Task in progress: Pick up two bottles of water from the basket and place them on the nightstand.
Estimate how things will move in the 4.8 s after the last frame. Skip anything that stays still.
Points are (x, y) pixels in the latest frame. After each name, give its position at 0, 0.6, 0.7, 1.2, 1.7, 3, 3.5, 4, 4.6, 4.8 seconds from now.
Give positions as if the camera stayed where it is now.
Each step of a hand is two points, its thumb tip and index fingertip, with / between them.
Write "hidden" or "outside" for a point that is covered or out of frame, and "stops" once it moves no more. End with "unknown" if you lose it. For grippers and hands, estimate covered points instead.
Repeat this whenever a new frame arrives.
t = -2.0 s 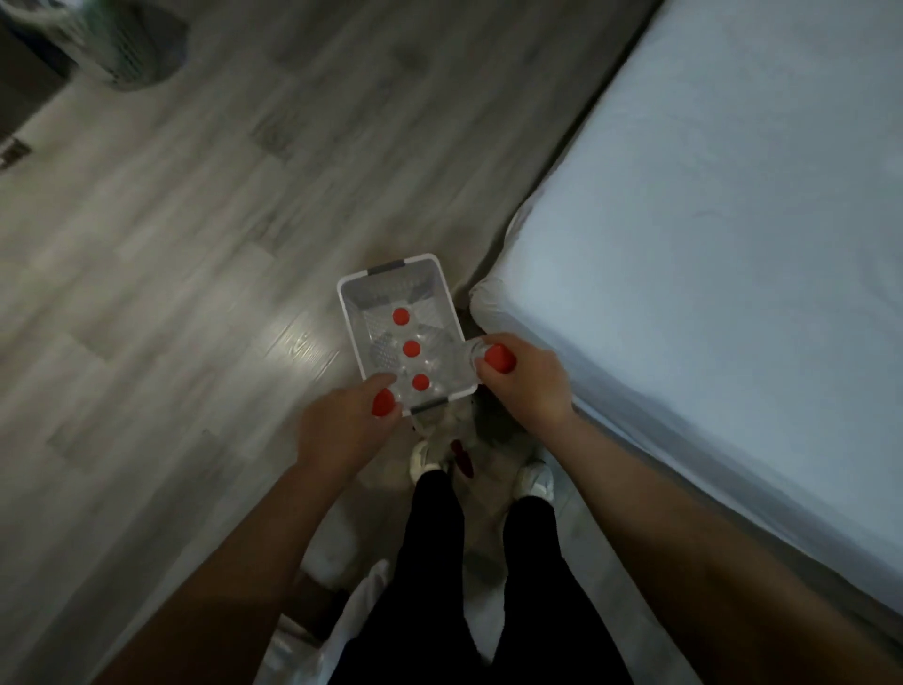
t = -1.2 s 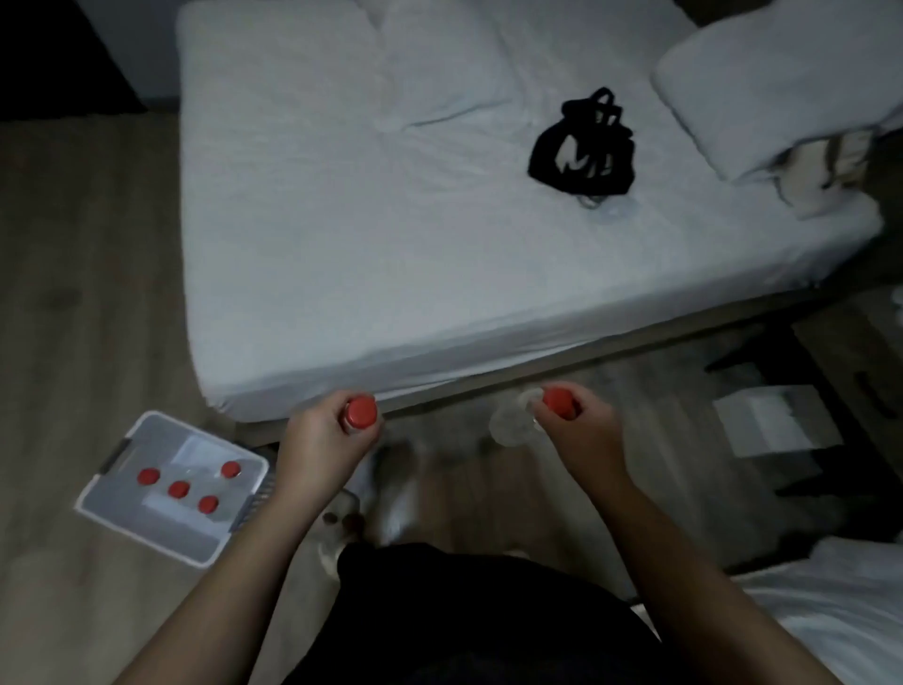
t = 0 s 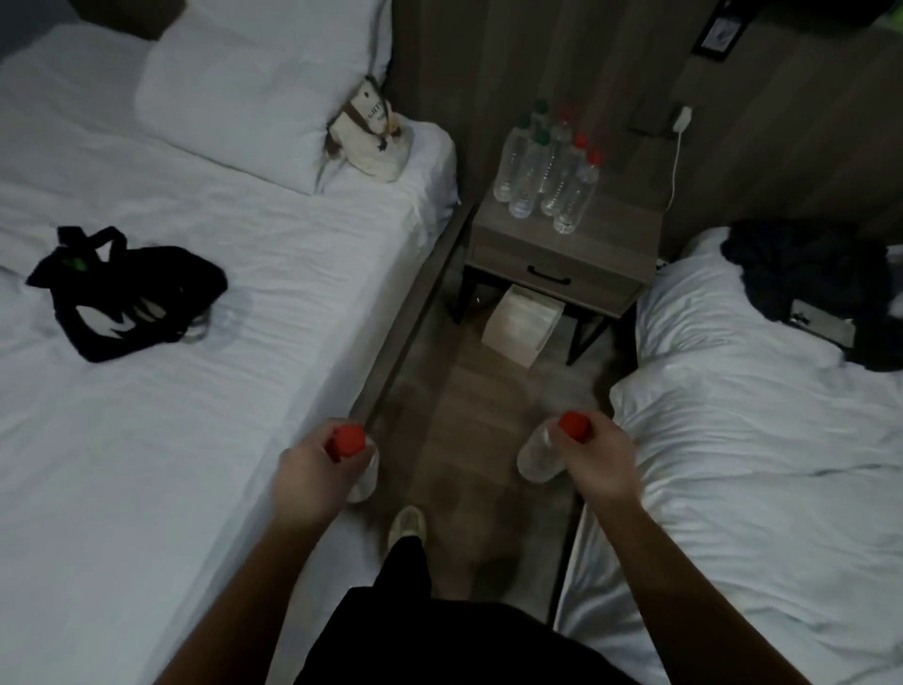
clear water bottle with red cap: (358, 468) (391, 350) (408, 339) (489, 240) (505, 194) (503, 175) (504, 180) (504, 180) (504, 180) hidden
clear water bottle with red cap: (547, 451) (527, 374) (538, 358) (578, 258) (556, 230) (551, 209) (548, 204) (548, 204) (548, 204) hidden
left hand: (372, 449)/(361, 436) (405, 313)/(400, 298) (426, 296)/(419, 283) (514, 192)/(502, 183) (528, 144)/(518, 139) (526, 144)/(512, 139) (537, 219)/(507, 216) (518, 283)/(481, 281) (426, 600)/(389, 613) outside
right hand: (551, 427)/(558, 421) (533, 314)/(539, 311) (546, 300)/(551, 294) (599, 188)/(606, 182) (574, 158)/(577, 159) (565, 146)/(570, 146) (584, 205)/(584, 204) (559, 240)/(549, 235) (447, 454)/(429, 434) (415, 564)/(390, 538)

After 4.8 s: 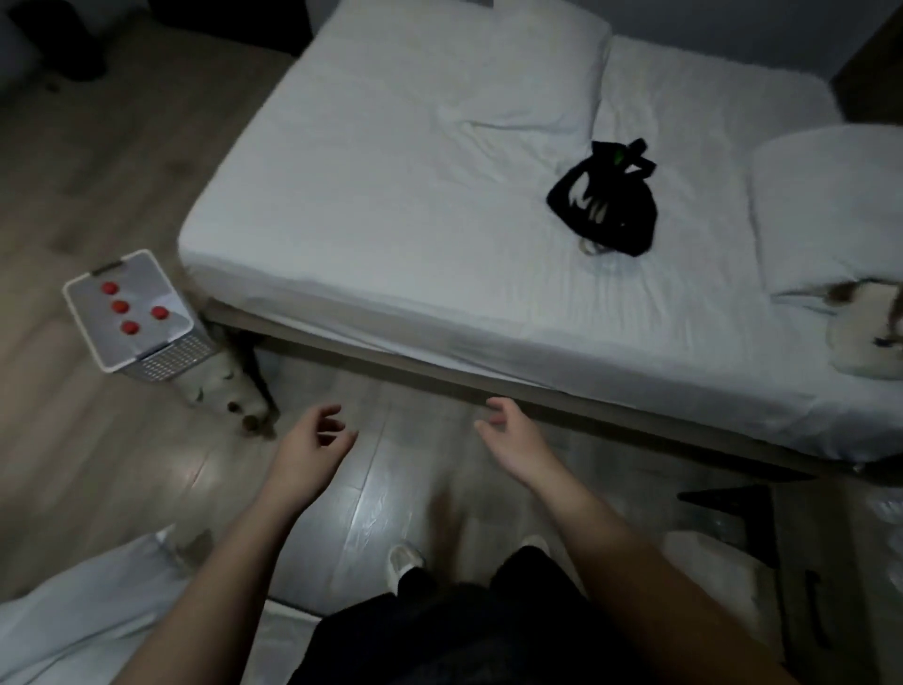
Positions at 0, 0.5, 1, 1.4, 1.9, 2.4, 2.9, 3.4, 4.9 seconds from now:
clear water bottle with red cap: (124, 298) (124, 298) (124, 298) (124, 298) (124, 298) (125, 299) (73, 264) (8, 203) (619, 414)
clear water bottle with red cap: (172, 323) (172, 323) (172, 323) (172, 323) (172, 323) (161, 324) (129, 287) (97, 235) (649, 543)
left hand: (354, 430)/(341, 407) (225, 393)/(215, 381) (102, 341)/(94, 337) (51, 295)/(45, 296) (90, 282)/(87, 270) (126, 290)/(126, 285) (76, 257)/(82, 252) (28, 201)/(32, 197) (652, 430)/(657, 414)
right hand: (475, 424)/(486, 404) (339, 368)/(352, 351) (183, 284)/(195, 270) (102, 265)/(124, 254) (127, 298)/(144, 293) (150, 314)/(165, 309) (119, 275)/(129, 280) (98, 226)/(114, 216) (682, 537)/(706, 551)

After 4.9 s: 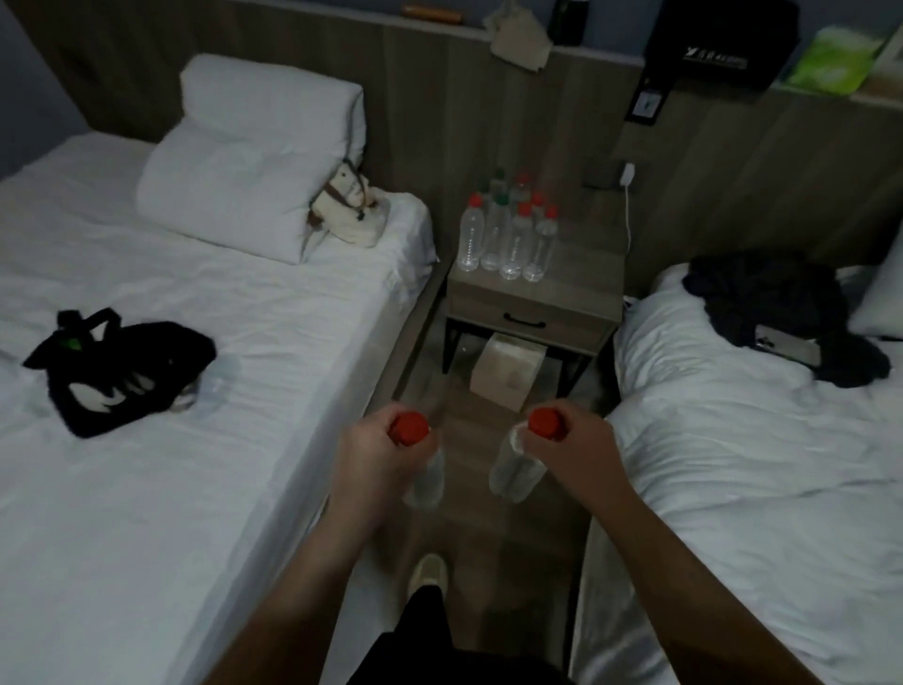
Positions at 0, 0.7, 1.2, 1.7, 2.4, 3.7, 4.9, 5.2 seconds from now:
clear water bottle with red cap: (420, 466) (489, 262) (597, 160) (591, 134) (553, 172) (580, 152) hidden hidden
clear water bottle with red cap: (522, 459) (561, 293) (635, 199) (622, 171) (567, 182) (597, 166) hidden hidden
left hand: (436, 436)/(423, 428) (496, 253)/(490, 244) (602, 164)/(601, 156) (604, 133)/(599, 129) (554, 180)/(552, 182) (542, 227)/(525, 212) outside outside
right hand: (519, 433)/(529, 419) (565, 268)/(568, 261) (628, 186)/(635, 179) (619, 158)/(627, 157) (568, 180)/(576, 180) (580, 209)/(577, 194) (346, 659)/(304, 627) outside

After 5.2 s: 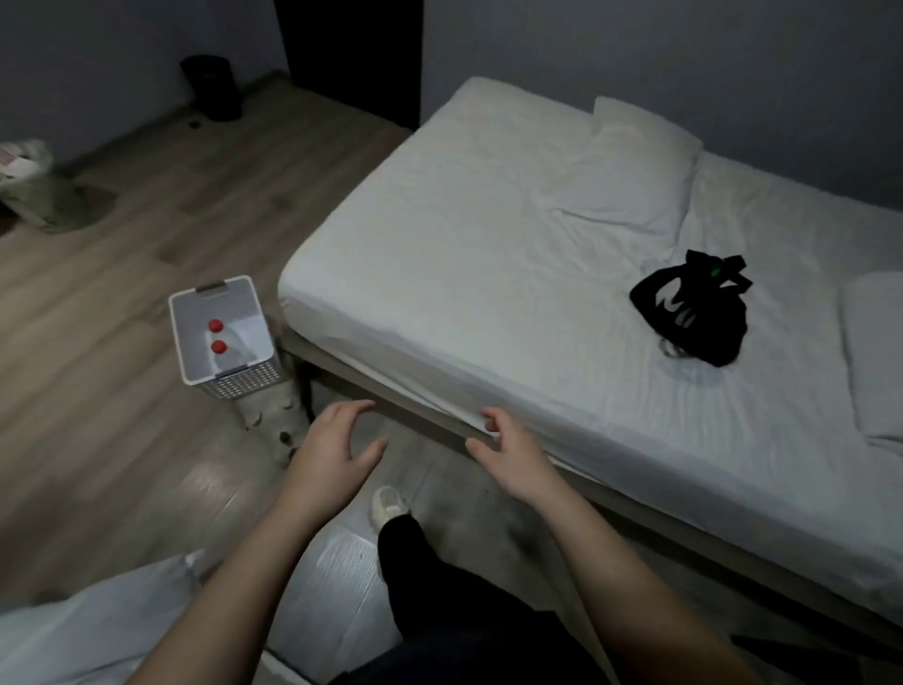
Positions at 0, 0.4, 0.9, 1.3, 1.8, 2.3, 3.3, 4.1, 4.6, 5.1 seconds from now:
clear water bottle with red cap: (230, 338) (230, 338) (230, 338) (230, 338) (230, 338) (223, 340) (193, 256) (415, 437) (625, 544) (877, 584)
clear water bottle with red cap: (233, 356) (233, 356) (233, 356) (233, 356) (233, 356) (223, 359) (240, 284) (468, 567) outside outside
left hand: (383, 439)/(373, 403) (300, 353)/(293, 328) (200, 302)/(196, 289) (174, 296)/(183, 287) (203, 329)/(213, 315) (220, 334)/(229, 322) (192, 245)/(201, 229) (428, 432)/(445, 409) (666, 558)/(687, 541) outside
right hand: (467, 440)/(478, 412) (377, 337)/(389, 321) (253, 294)/(268, 284) (197, 307)/(212, 311) (207, 341)/(218, 341) (211, 345)/(225, 343) (230, 269)/(244, 266) (471, 534)/(488, 542) (698, 679)/outside outside

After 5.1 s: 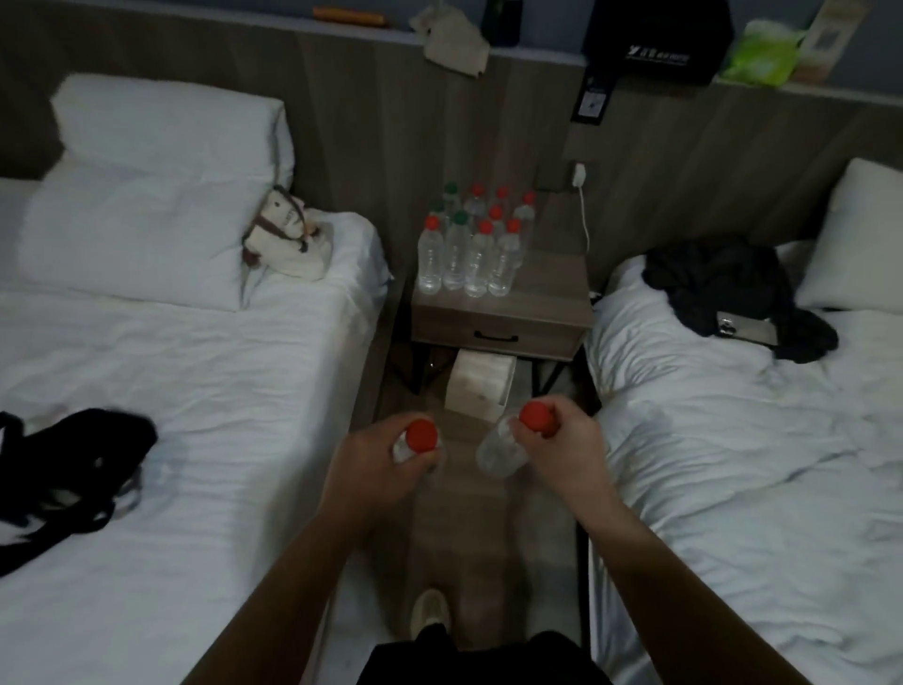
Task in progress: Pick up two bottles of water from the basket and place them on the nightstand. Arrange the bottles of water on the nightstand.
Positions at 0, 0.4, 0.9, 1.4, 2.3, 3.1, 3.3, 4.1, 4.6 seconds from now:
clear water bottle with red cap: (419, 452) (438, 402) (505, 319) (542, 263) (535, 270) hidden hidden hidden (540, 297)
clear water bottle with red cap: (509, 442) (524, 395) (567, 285) (581, 241) (572, 237) (565, 233) stops
clear water bottle with green cap: (450, 205) (450, 205) (450, 205) (450, 205) (450, 205) (450, 205) (452, 205) (449, 209) (439, 185)
clear water bottle with red cap: (476, 208) (476, 208) (476, 208) (476, 208) (476, 208) (476, 208) (476, 208) (472, 200) (460, 178)
left hand: (444, 456)/(435, 419) (459, 369)/(446, 342) (538, 280)/(527, 274) (567, 224)/(559, 225) (558, 225)/(549, 223) (467, 162)/(461, 169) (456, 175)/(451, 168) (458, 187)/(453, 184) (444, 167)/(438, 163)
right hand: (510, 424)/(526, 413) (529, 363)/(538, 362) (571, 263)/(581, 258) (581, 223)/(586, 223) (574, 223)/(577, 229) (506, 178)/(511, 183) (486, 179)/(490, 171) (468, 187)/(472, 187) (457, 165)/(463, 166)

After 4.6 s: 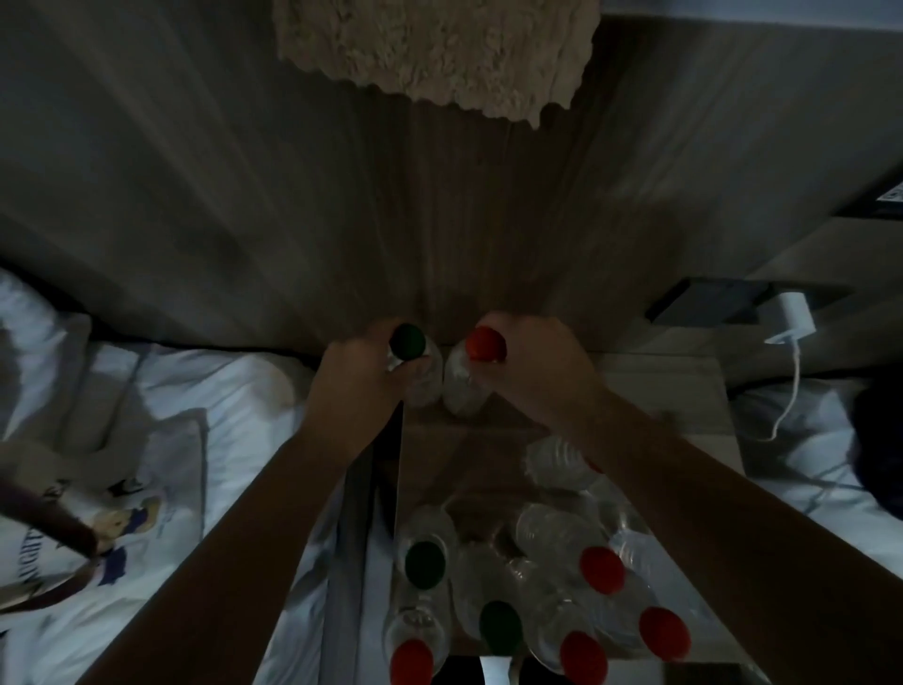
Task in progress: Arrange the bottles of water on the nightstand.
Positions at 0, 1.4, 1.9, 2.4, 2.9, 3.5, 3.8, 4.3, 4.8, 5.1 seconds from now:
clear water bottle with red cap: (560, 463) (560, 463) (560, 463) (560, 463) (580, 461) (573, 445) (555, 389) (540, 333) (547, 324) (555, 321)
clear water bottle with red cap: (610, 494) (610, 494) (610, 494) (610, 494) (640, 472) (637, 459) (604, 400) (582, 342) (583, 333) (584, 333)
clear water bottle with green cap: (418, 369) (414, 329) stops
clear water bottle with red cap: (471, 371) (467, 329) stops
left hand: (424, 354)/(406, 326) (442, 352)/(408, 327) (442, 350)/(419, 348) (463, 410)/(442, 408) (626, 480)/(615, 422) (613, 454)/(595, 406) (579, 373)/(565, 343) (554, 315)/(534, 310) (551, 306)/(533, 279) (557, 349)/(550, 312)
right hand: (462, 358)/(476, 347) (451, 334)/(471, 334) (464, 333)/(476, 337) (583, 387)/(588, 367) (668, 490)/(667, 462) (641, 473)/(652, 462) (611, 399)/(618, 377) (581, 328)/(590, 316) (581, 325)/(593, 307) (573, 347)/(591, 327)

